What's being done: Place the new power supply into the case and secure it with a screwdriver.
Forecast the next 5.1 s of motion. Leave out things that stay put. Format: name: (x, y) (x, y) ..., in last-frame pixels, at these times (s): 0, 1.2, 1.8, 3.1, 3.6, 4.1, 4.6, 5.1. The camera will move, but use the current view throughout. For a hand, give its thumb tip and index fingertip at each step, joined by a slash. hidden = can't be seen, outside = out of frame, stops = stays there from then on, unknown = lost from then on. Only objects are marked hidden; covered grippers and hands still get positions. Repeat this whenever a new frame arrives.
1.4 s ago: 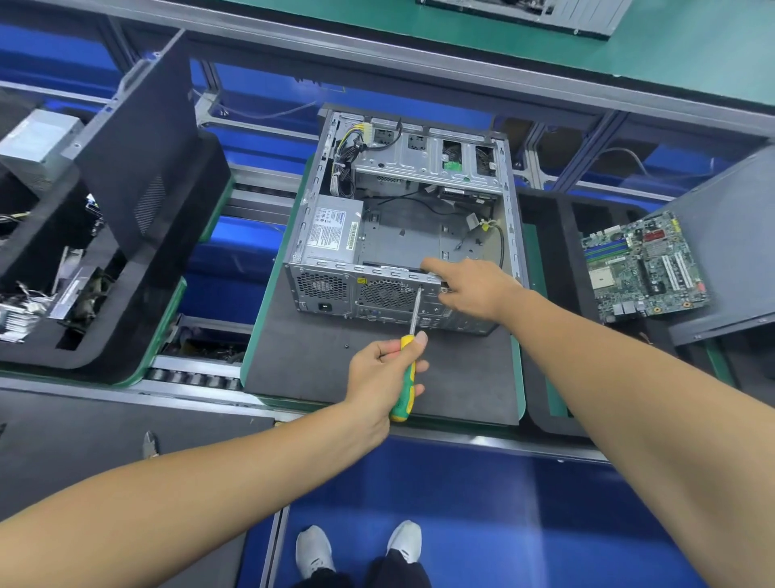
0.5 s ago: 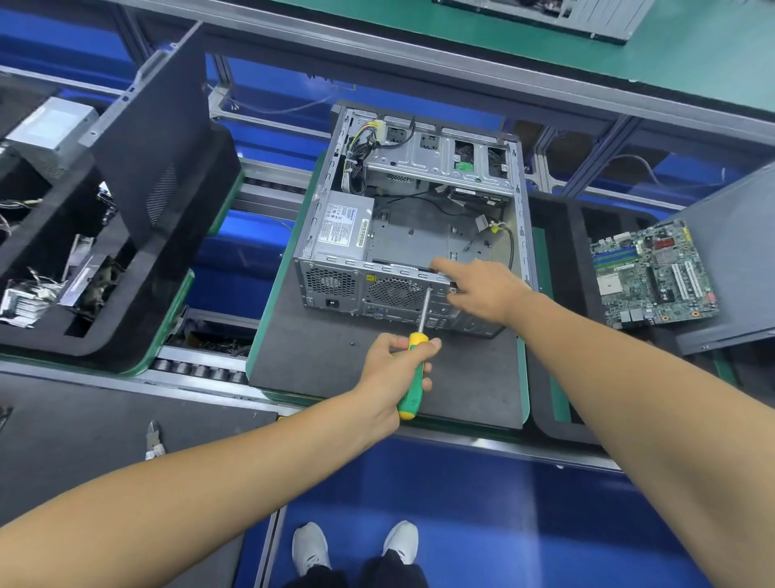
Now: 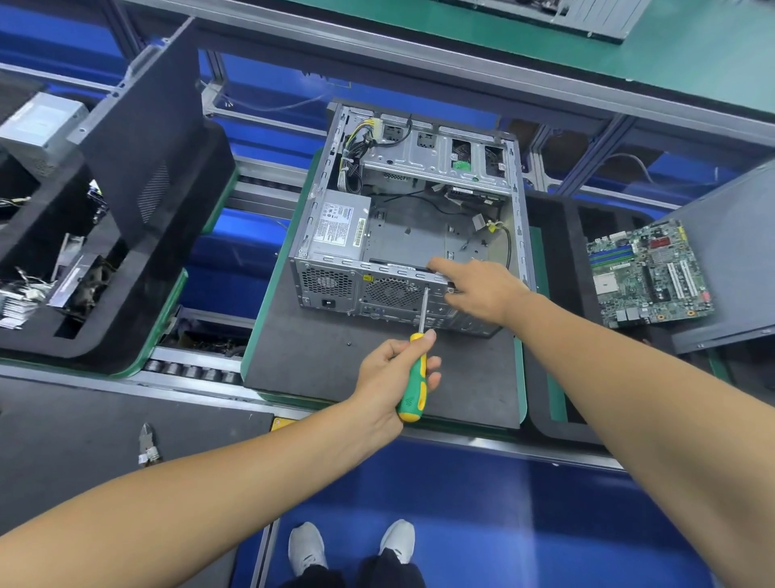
left hand: (436, 335)/(422, 349) (436, 333)/(415, 344) (412, 324)/(439, 347) (420, 318)/(436, 342) (433, 329)/(419, 342) (414, 318)/(427, 344) (429, 327)/(417, 343) (413, 325)/(436, 342)

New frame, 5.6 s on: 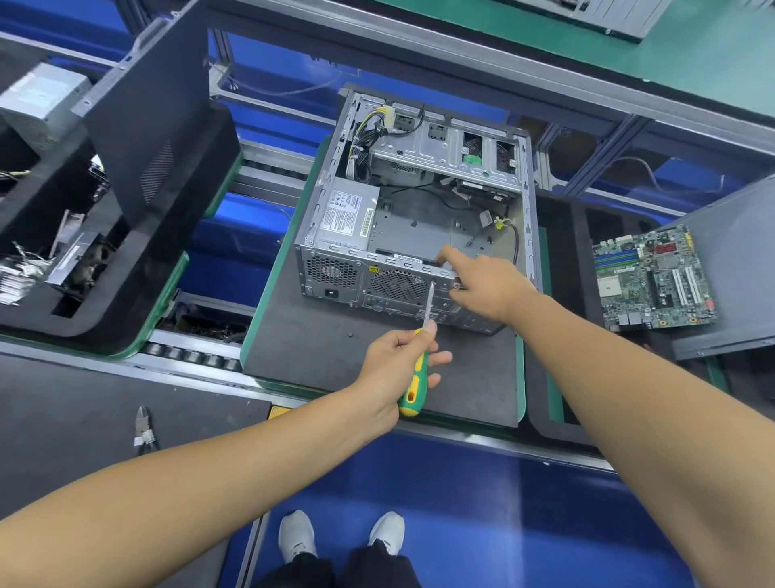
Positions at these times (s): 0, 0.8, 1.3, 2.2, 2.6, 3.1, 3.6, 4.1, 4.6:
green and yellow screwdriver: (421, 347) (422, 338) (420, 349) (248, 353) (283, 336) (332, 313) (384, 347) stops
left hand: (433, 321)/(427, 336) (440, 276)/(445, 288) (435, 286)/(437, 292) (337, 335)/(331, 317) (311, 271)/(314, 276) (337, 308)/(338, 309) (394, 339)/(388, 349) stops

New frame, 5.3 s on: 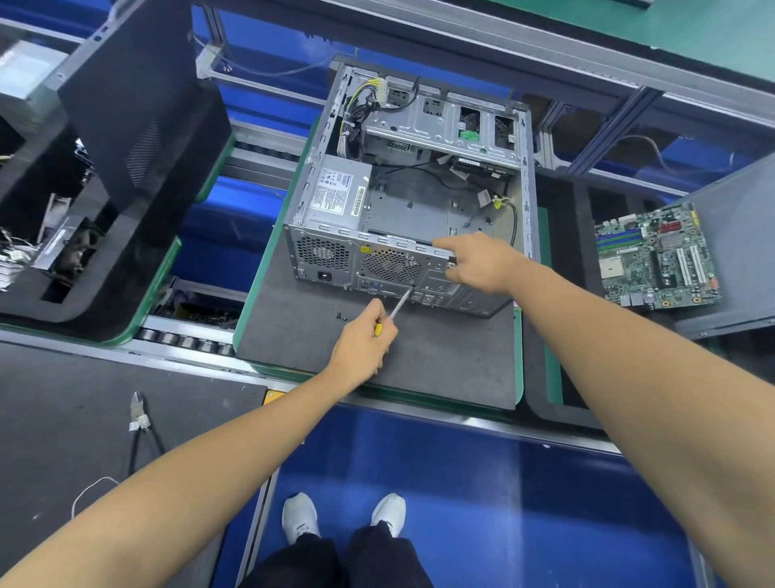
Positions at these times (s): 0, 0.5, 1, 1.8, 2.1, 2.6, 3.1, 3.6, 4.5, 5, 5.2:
green and yellow screwdriver: (379, 329) (389, 323) (400, 341) (415, 343) (408, 346) (399, 341) (397, 340) (406, 345) (405, 344) (396, 338) (407, 345)
left hand: (392, 320)/(380, 329) (390, 322)/(383, 331) (424, 326)/(399, 329) (419, 323)/(423, 335) (406, 318)/(412, 339) (416, 333)/(398, 341) (407, 329)/(408, 338) (417, 324)/(414, 342) (396, 323)/(417, 345) (404, 325)/(399, 348) (401, 324)/(416, 347)

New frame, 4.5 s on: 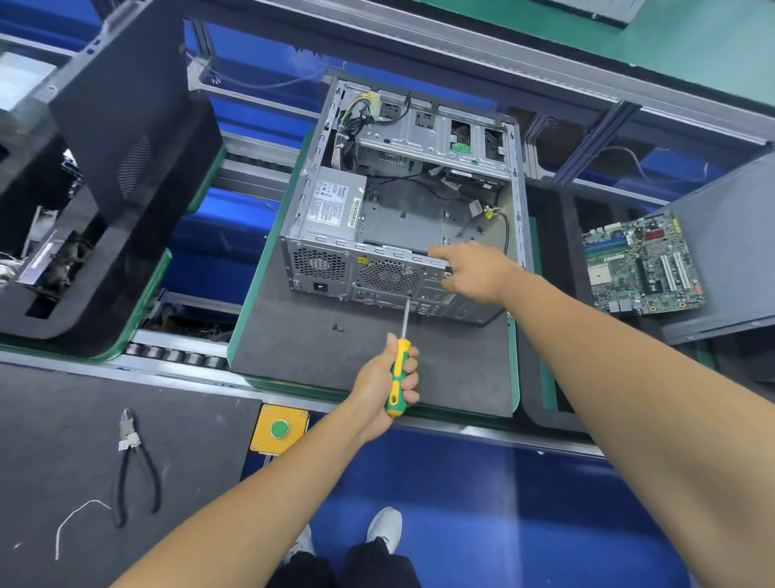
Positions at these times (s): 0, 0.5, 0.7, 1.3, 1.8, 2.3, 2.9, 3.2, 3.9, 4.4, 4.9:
left hand: (393, 333)/(414, 354) (401, 335)/(397, 357) (398, 334)/(413, 357) (415, 346)/(392, 358) (400, 338)/(408, 359) (408, 343)/(397, 356) (419, 347)/(401, 355) (412, 340)/(399, 362) (393, 334)/(427, 354) (403, 351)/(392, 365) (412, 351)/(398, 358)

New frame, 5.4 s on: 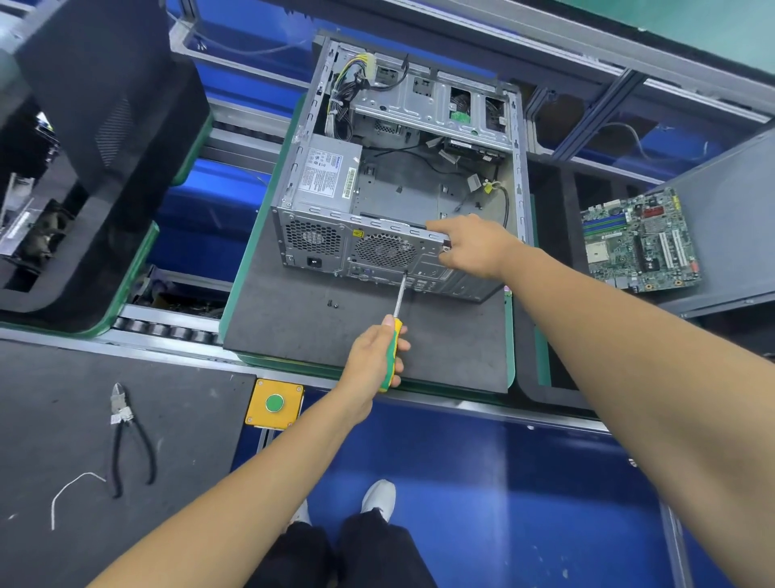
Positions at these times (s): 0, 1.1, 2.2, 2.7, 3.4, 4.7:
green and yellow screwdriver: (395, 331) (400, 334) (394, 340) (362, 353) (358, 353) (352, 343)
left hand: (389, 317)/(403, 336) (399, 317)/(403, 329) (405, 277)/(407, 288) (360, 307)/(368, 311) (351, 307)/(360, 302) (355, 273)/(363, 278)

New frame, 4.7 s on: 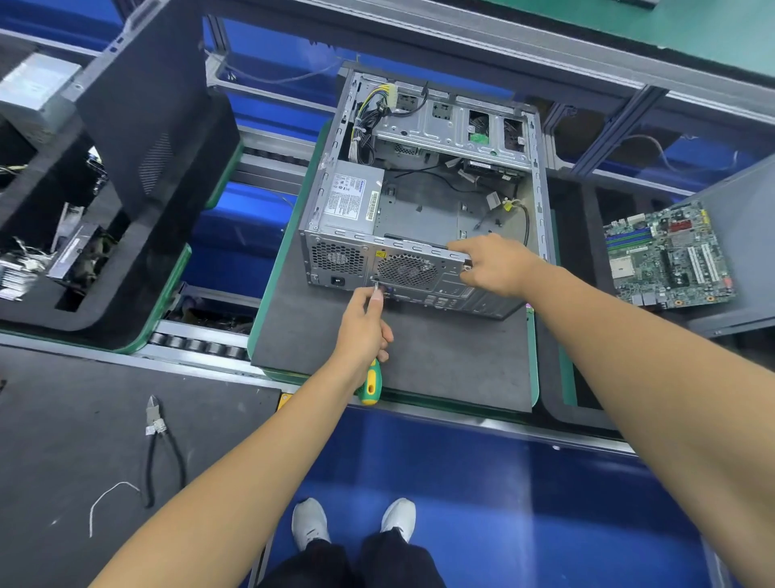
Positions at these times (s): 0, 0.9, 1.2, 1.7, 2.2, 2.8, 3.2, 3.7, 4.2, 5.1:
green and yellow screwdriver: (374, 360) (366, 363) (363, 363) (355, 370) (360, 344) (363, 332) (365, 335) stops
left hand: (377, 291)/(385, 297) (374, 291)/(381, 300) (372, 290)/(380, 298) (371, 288)/(379, 292) (379, 315)/(359, 305) (378, 313)/(376, 302) (383, 323)/(362, 330) (363, 315)/(380, 332) (379, 323)/(357, 333) (368, 313)/(378, 332)

